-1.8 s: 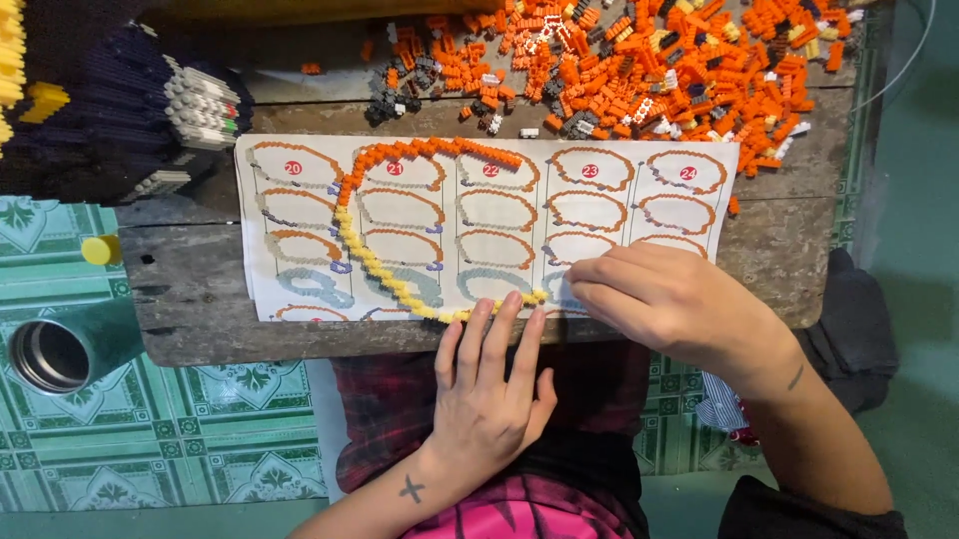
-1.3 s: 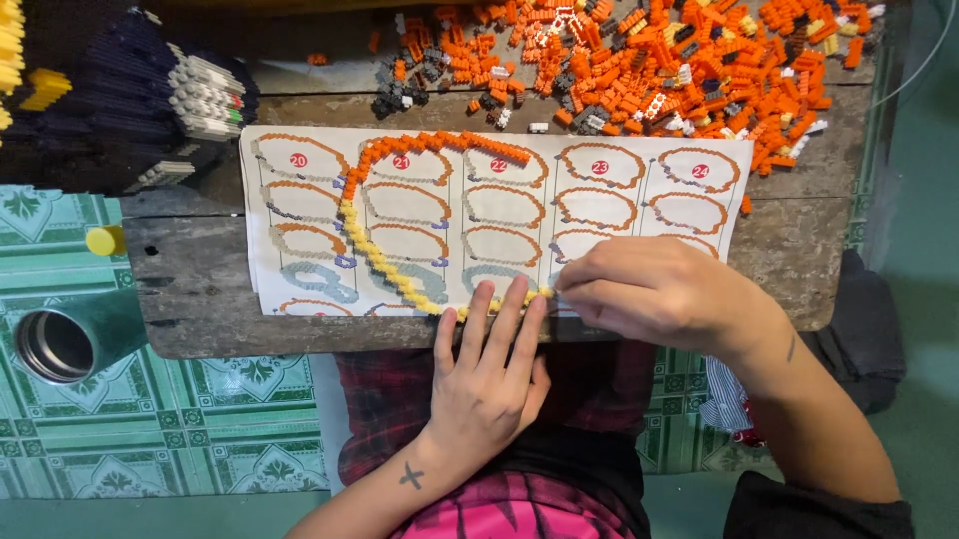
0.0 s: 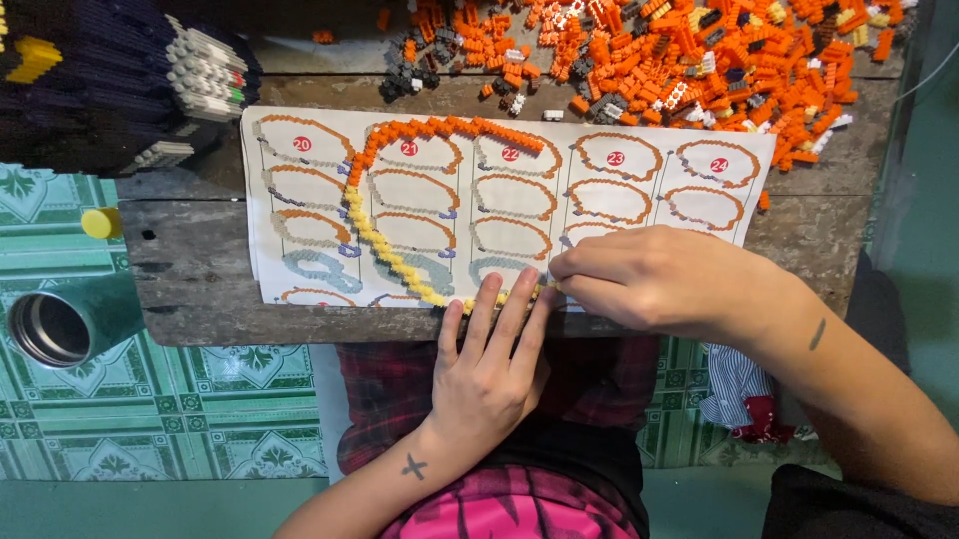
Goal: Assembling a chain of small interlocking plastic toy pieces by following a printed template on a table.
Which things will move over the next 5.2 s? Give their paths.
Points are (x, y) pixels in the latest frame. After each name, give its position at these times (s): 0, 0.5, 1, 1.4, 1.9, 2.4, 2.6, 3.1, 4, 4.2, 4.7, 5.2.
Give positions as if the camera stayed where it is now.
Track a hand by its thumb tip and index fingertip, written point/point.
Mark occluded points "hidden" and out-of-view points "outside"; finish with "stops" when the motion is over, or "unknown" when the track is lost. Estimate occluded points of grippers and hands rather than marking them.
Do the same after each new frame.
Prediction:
orange and yellow brick chain: (364, 229) (362, 229) (358, 233) (358, 233) (363, 232) (364, 230) (365, 230) (383, 213) (382, 181) stops
left hand: (539, 341)/(550, 293) (537, 336)/(549, 288) (545, 335)/(548, 291) (539, 337)/(550, 289) (531, 338)/(552, 293) (536, 336)/(548, 289) (533, 339)/(549, 296) (526, 345)/(548, 304) (499, 337)/(516, 313) stops
right hand: (573, 285)/(587, 282) (558, 294)/(583, 292) (552, 308)/(567, 308) (559, 299)/(585, 306) (572, 299)/(571, 286) (561, 297)/(585, 312) (569, 294)/(565, 282) (571, 300)/(571, 283) (581, 303)/(571, 287) (556, 321)/(559, 306) (537, 323)/(538, 308) (529, 323)/(539, 313)

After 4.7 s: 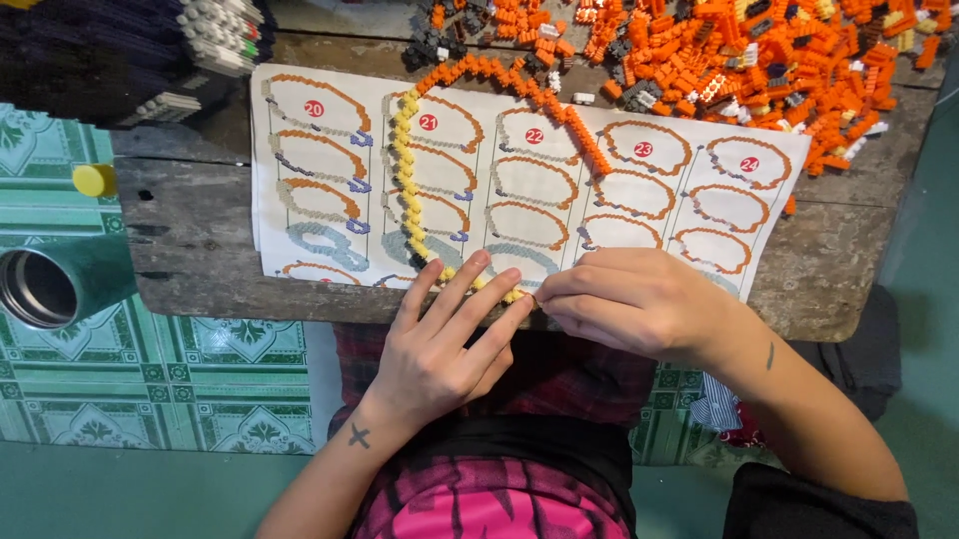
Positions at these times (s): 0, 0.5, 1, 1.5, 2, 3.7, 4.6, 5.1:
orange and yellow brick chain: (403, 157) (404, 155) (403, 162) (411, 181) (404, 196) (396, 251) stops
printed instruction sheet: (524, 196) (524, 196) (524, 196) (521, 216) (521, 224) (510, 222) stops
left hand: (505, 327)/(528, 299) (507, 326)/(527, 303) (507, 327)/(532, 304) (527, 327)/(541, 308) (519, 322)/(547, 321) outside (639, 78)/(626, 63) (637, 52)/(632, 50)
right hand: (551, 316)/(553, 301) (543, 316)/(554, 306) (558, 305)/(565, 310) outside outside outside (651, 68)/(651, 56) (649, 62)/(639, 45)

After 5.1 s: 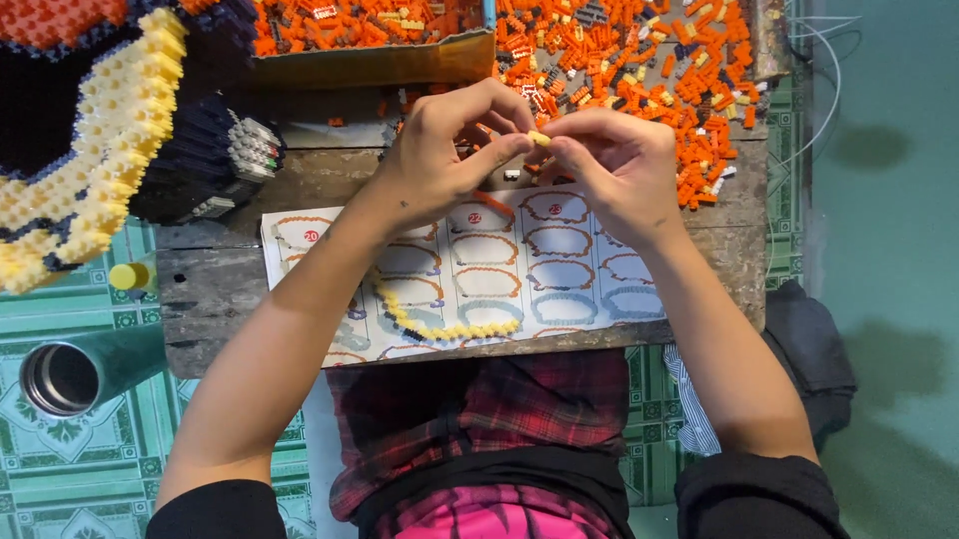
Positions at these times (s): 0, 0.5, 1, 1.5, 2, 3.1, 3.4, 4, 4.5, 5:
orange and yellow brick chain: (384, 295) (384, 295) (384, 295) (384, 295) (384, 295) (374, 267) stops
small yellow brick: (539, 139) (534, 139) (527, 146) (524, 150) hidden hidden (524, 320) (517, 318) hidden hidden
left hand: (532, 137)/(530, 136) (526, 150)/(534, 130) (528, 149)/(528, 144) (528, 164)/(527, 144) (474, 120)/(479, 100) (496, 356)/(505, 332) (502, 365)/(514, 329) (497, 358)/(513, 328) stops
right hand: (547, 142)/(539, 132) (545, 149)/(547, 136) (530, 161)/(538, 149) (543, 158)/(535, 155) (603, 106)/(605, 102) (559, 303)/(554, 297) (538, 333)/(533, 320) (530, 328)/(525, 317) (520, 324)/(526, 318) (521, 324)/(535, 324)

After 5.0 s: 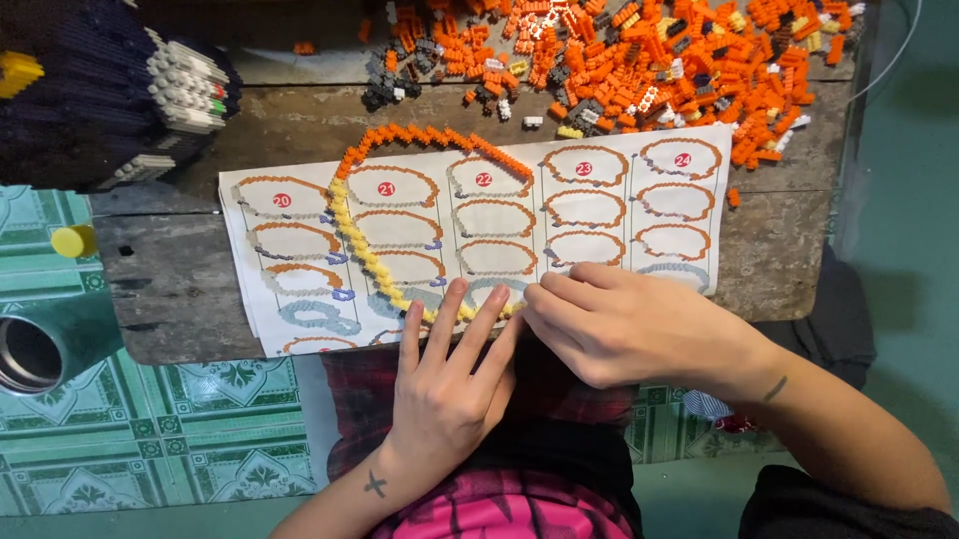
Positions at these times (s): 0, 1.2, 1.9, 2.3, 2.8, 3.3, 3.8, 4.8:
orange and yellow brick chain: (357, 243) (354, 241) (356, 239) (355, 238) (354, 236) (354, 236) (355, 237) (370, 263)
left hand: (499, 347)/(523, 313) (511, 345)/(540, 309) (510, 342)/(537, 305) (515, 341)/(537, 303) (517, 342)/(537, 302) (517, 341)/(537, 303) (518, 342)/(539, 301) (361, 170)/(340, 122)
right hand: (538, 316)/(554, 312) (584, 246)/(583, 242) (573, 298)/(573, 296) (553, 300)/(560, 302) (553, 297)/(559, 303) (551, 295)/(558, 305) (548, 298)/(557, 306) (559, 301)/(560, 317)

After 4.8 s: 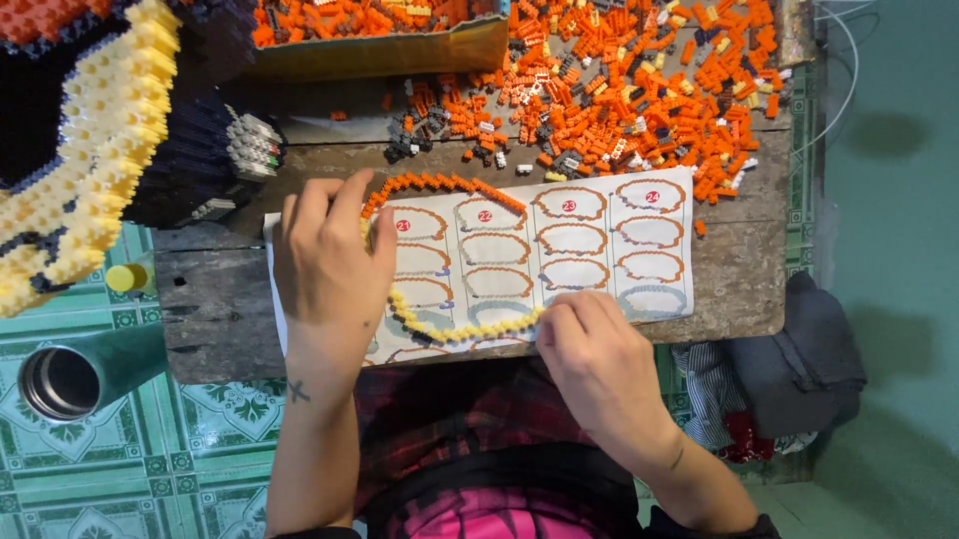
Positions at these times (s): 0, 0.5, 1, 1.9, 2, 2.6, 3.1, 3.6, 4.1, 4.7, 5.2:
orange and yellow brick chain: (393, 284) (361, 305) stops
left hand: (383, 211)/(367, 173) (337, 252)/(324, 242) (408, 198)/(416, 183) (503, 301)/(504, 288) (522, 370)/(526, 357) (544, 399)/(550, 383) (487, 334)/(486, 317) (466, 343)/(467, 328) (379, 305)/(354, 272) stops
right hand: (554, 320)/(555, 333) (570, 276)/(560, 281) (597, 273)/(586, 263) (576, 307)/(576, 303) (556, 372)/(560, 352) (567, 381)/(573, 377) (598, 311)/(607, 309) (594, 300)/(601, 296) stops

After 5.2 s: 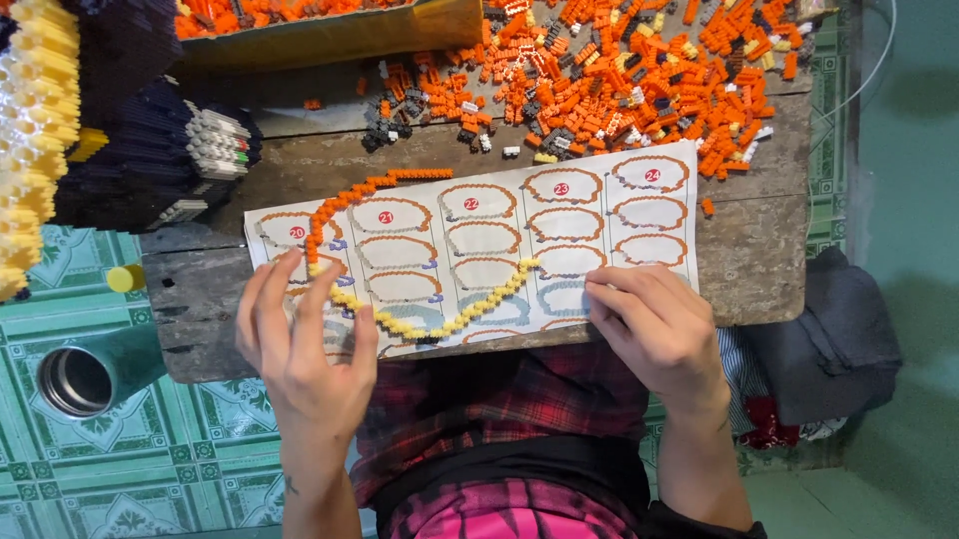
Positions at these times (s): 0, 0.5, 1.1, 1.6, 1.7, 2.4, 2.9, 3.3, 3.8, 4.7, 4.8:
left hand: (360, 301)/(337, 270) (531, 349)/(522, 308) (527, 313)/(524, 267) (524, 313)/(524, 268) (525, 313)/(524, 267) (525, 315)/(525, 271) (542, 330)/(545, 303) (545, 327)/(545, 275) stops
right hand: (588, 288)/(592, 291) (570, 282)/(574, 279) (537, 279)/(539, 273) (541, 266)/(538, 272) (544, 265)/(540, 270) (619, 247)/(615, 243) (707, 204)/(707, 187) (710, 210)/(711, 207) (726, 194)/(723, 183) (607, 176)/(595, 183) (583, 250)/(582, 230)

